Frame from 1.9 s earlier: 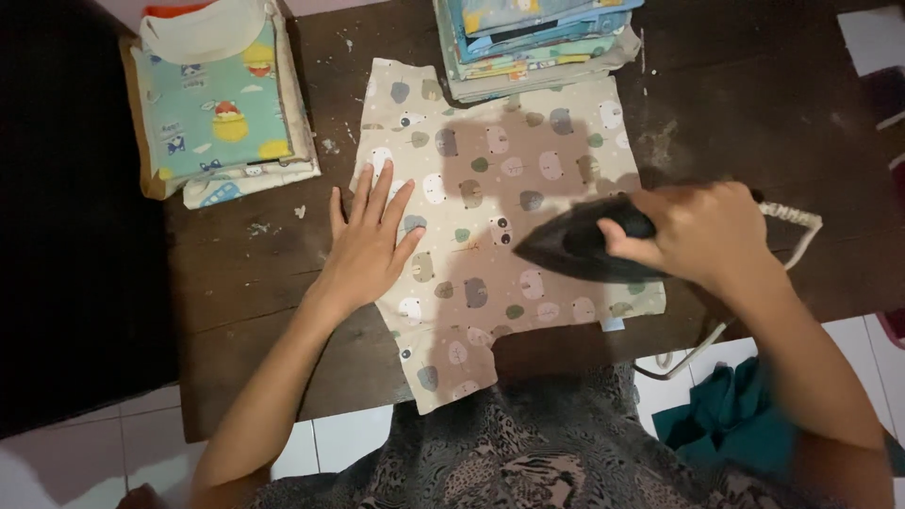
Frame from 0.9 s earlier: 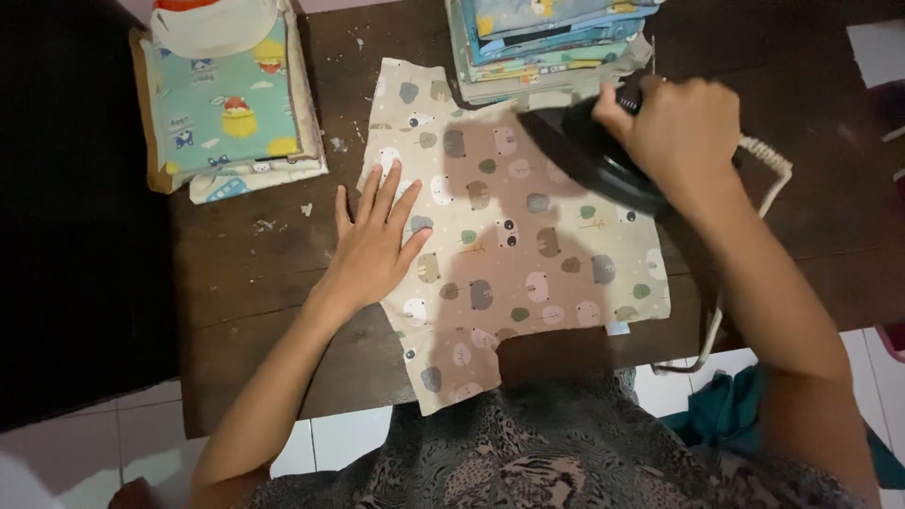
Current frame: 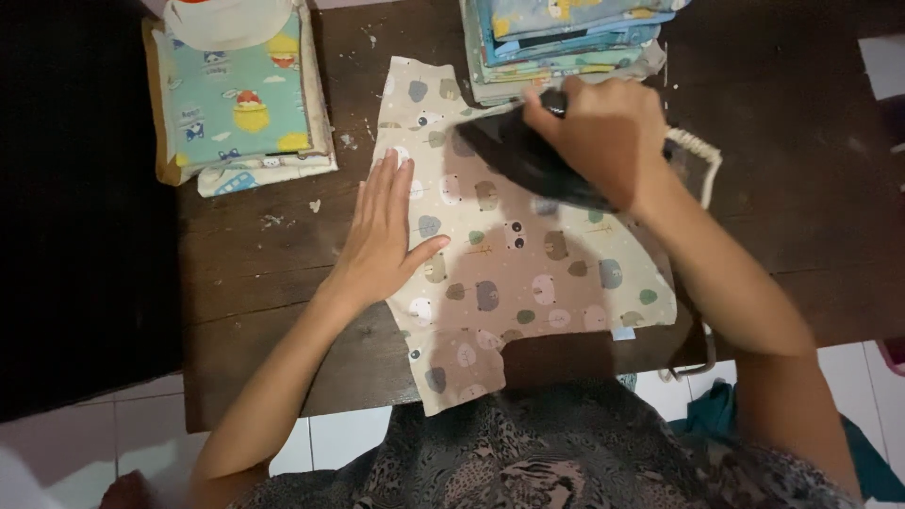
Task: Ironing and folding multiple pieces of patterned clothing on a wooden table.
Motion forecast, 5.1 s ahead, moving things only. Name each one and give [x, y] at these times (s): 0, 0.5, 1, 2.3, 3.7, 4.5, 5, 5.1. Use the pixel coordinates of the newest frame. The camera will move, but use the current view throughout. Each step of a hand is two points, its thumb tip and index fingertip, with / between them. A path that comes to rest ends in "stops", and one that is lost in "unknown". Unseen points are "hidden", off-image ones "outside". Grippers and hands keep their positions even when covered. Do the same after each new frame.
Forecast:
black clothes iron: [549, 148] [481, 168] [548, 173] [467, 171] [595, 198] [602, 203] [562, 164] [559, 190]
left hand: [446, 239]/[403, 162] [446, 240]/[388, 158] [438, 232]/[380, 176] [438, 231]/[380, 162] [434, 230]/[400, 171] [433, 230]/[392, 171] stops
right hand: [526, 110]/[578, 106] [437, 129]/[499, 138] [527, 132]/[581, 140] [422, 147]/[477, 127] [574, 162]/[631, 168] [581, 183]/[626, 161] [531, 140]/[582, 121] [534, 175]/[578, 157]

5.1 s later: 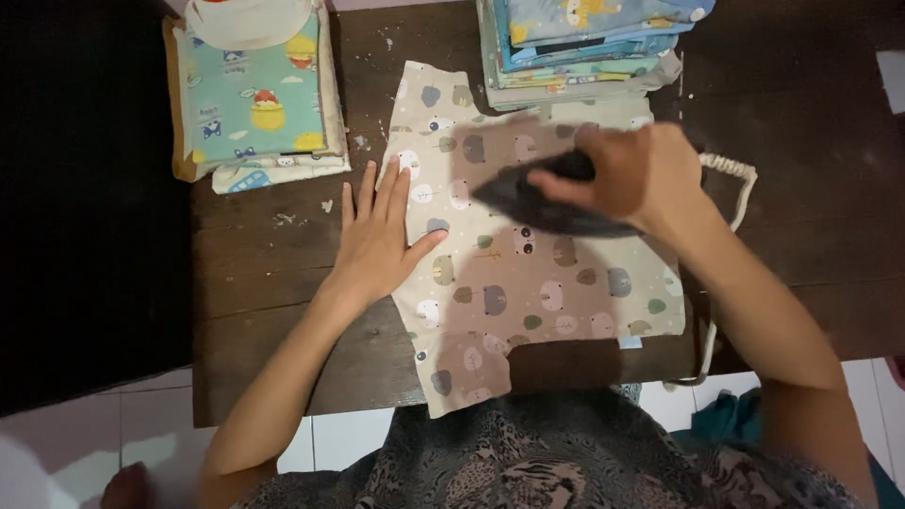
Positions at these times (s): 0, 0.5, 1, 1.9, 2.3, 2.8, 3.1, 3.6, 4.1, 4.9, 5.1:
black clothes iron: [568, 195] [555, 227] [507, 170] [552, 254] [553, 216] [571, 170] [577, 224] [618, 280] [648, 263] [772, 210] [797, 217]
left hand: [444, 234]/[401, 169] [437, 227]/[400, 171] [445, 236]/[392, 167] [444, 231]/[393, 170] [436, 224]/[394, 168] [433, 223]/[398, 172] [432, 226]/[398, 173] [432, 226]/[398, 174] [433, 226]/[407, 172] [414, 407]/[454, 364] [421, 399]/[437, 375]
right hand: [544, 180]/[588, 163] [530, 249]/[577, 206] [459, 148]/[518, 130] [516, 260]/[554, 233] [526, 224]/[560, 181] [545, 167]/[588, 136] [554, 246]/[598, 206] [580, 315]/[616, 270] [628, 274]/[665, 237] [765, 161]/[830, 179] [712, 207]/[748, 197]

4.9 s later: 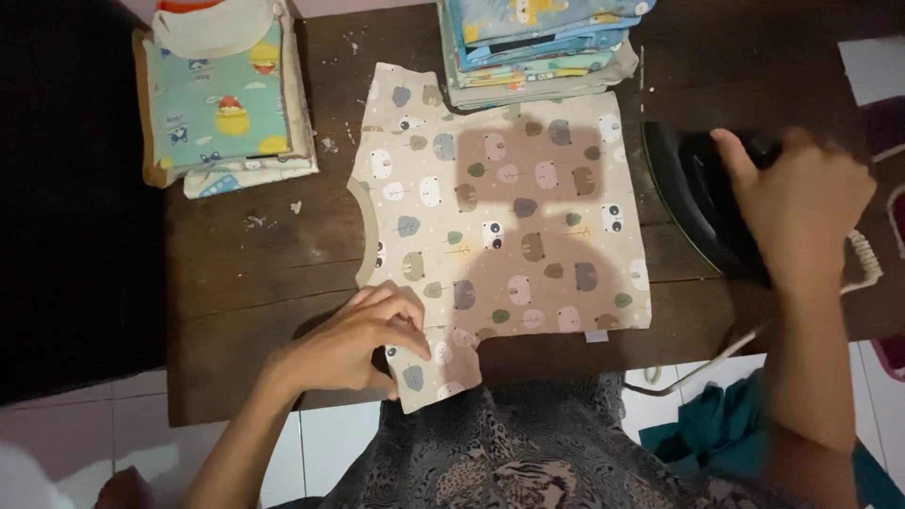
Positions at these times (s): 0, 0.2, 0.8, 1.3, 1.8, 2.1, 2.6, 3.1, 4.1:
beige bear-print baby shirt: [491, 223] [487, 223] [489, 210] [494, 191] [490, 209] [490, 214] [491, 215] [492, 215] [495, 236]
left hand: [389, 407]/[428, 363] [396, 399]/[412, 374] [385, 296]/[392, 294] [390, 235]/[378, 194] [384, 306]/[327, 226] [373, 221]/[337, 164] [385, 107]/[376, 67] [383, 98]/[372, 89] [400, 227]/[402, 216]
right hand: [726, 151]/[789, 167] [676, 198]/[710, 186] [601, 279]/[586, 274] [617, 206]/[634, 168] [618, 238]/[619, 205] [624, 195]/[622, 171] [586, 146]/[572, 114] [582, 161]/[588, 137] [600, 192]/[648, 200]

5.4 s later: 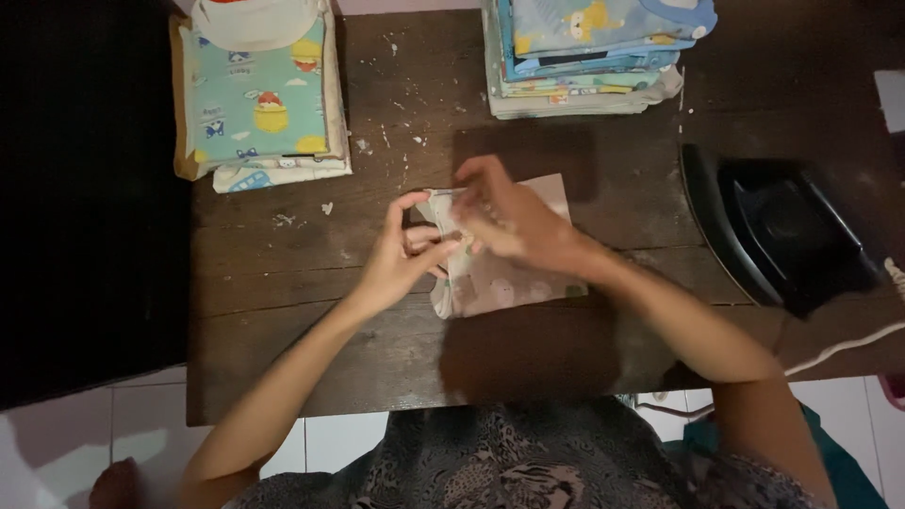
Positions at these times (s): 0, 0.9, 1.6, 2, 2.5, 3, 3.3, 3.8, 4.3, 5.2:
beige bear-print baby shirt: [506, 252] [499, 243] [538, 225] [497, 218] [519, 155] outside outside outside [608, 3] [608, 3]
mint green cartoon-print baby shirt: [257, 88] [257, 88] [257, 88] [257, 88] [257, 88] [257, 88] [257, 88] [257, 88] [242, 86] [326, 94]
left hand: [447, 244]/[428, 199] [458, 274]/[441, 219] [479, 235]/[497, 213] [382, 167]/[497, 165] [401, 88]/[517, 97] [555, 35]/outside [557, 51]/outside [482, 94]/[453, 24] [295, 174]/[263, 160] [336, 161]/[280, 130]
right hand: [456, 218]/[460, 186] [555, 207]/[583, 190] [561, 178]/[546, 192] [517, 176]/[519, 154] [574, 126]/[531, 142] outside outside [567, 4]/outside [298, 113]/[294, 92] [402, 59]/[391, 70]

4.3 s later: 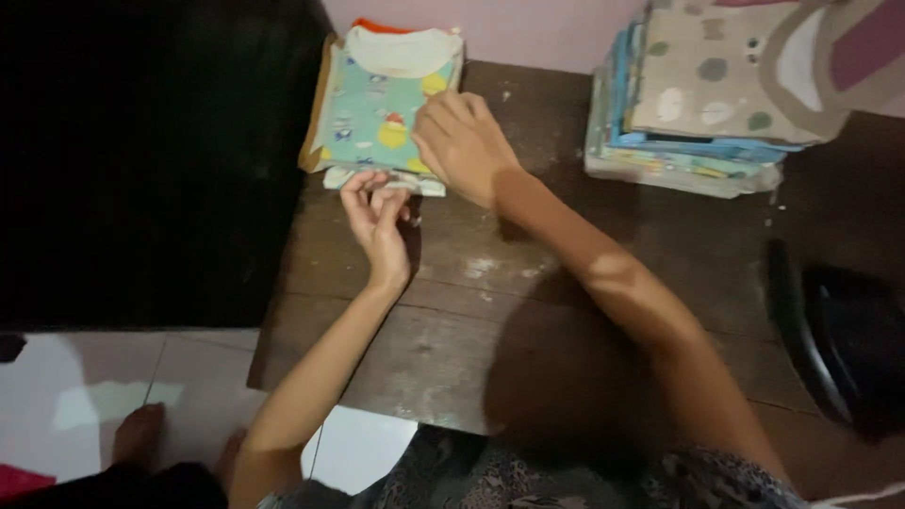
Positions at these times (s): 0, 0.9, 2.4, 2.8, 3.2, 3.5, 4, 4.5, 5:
mint green cartoon-print baby shirt: [385, 110] [468, 136] [613, 270] [628, 301] [618, 300] [611, 299] [614, 300] [616, 289] [621, 263]
left hand: [399, 192]/[376, 174] [441, 190]/[398, 151] [572, 236]/[612, 241] [507, 225]/[530, 227] [487, 242]/[483, 207] [503, 338]/[528, 310] [496, 315]/[510, 308] [520, 176]/[525, 178] [545, 141]/[529, 107]
right hand: [421, 141]/[423, 123] [542, 119]/[524, 125] [667, 276]/[649, 254] [786, 293]/[742, 269] [760, 319]/[791, 284] [720, 314]/[729, 281] [748, 325]/[742, 309] [742, 287]/[757, 253] [761, 221]/[762, 198]

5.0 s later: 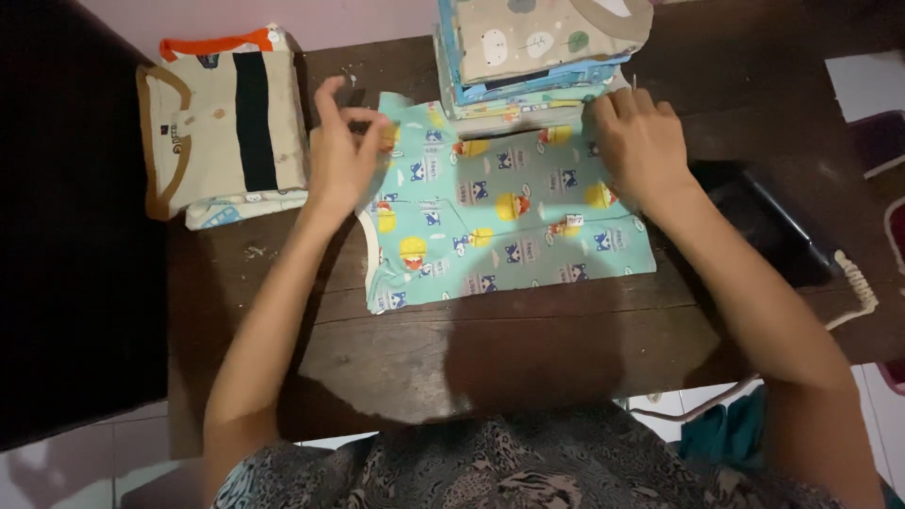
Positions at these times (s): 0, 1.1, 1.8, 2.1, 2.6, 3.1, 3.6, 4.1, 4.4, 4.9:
black clothes iron: [749, 226] [749, 226] [749, 226] [716, 214] [498, 222] [541, 181] [524, 182] [450, 202] [535, 188] [559, 197]
mint green cartoon-print baby shirt: [506, 212] [498, 231] [503, 253] stops
left hand: [378, 118]/[352, 88] [420, 361]/[410, 348] [417, 241]/[420, 231] [398, 232]/[388, 194] [387, 230]/[374, 191] [376, 226]/[371, 190] [375, 226]/[368, 189] [370, 221]/[358, 184] [369, 225]/[368, 191] [371, 228]/[355, 183]
right hand: [609, 132]/[601, 110] [628, 296]/[626, 281] [745, 151]/[792, 172] [773, 163]/[779, 178] [503, 166]/[534, 182] [545, 129]/[565, 140] [528, 120]/[546, 142] [426, 146]/[461, 172] [541, 121]/[570, 150] [559, 129]/[578, 140]

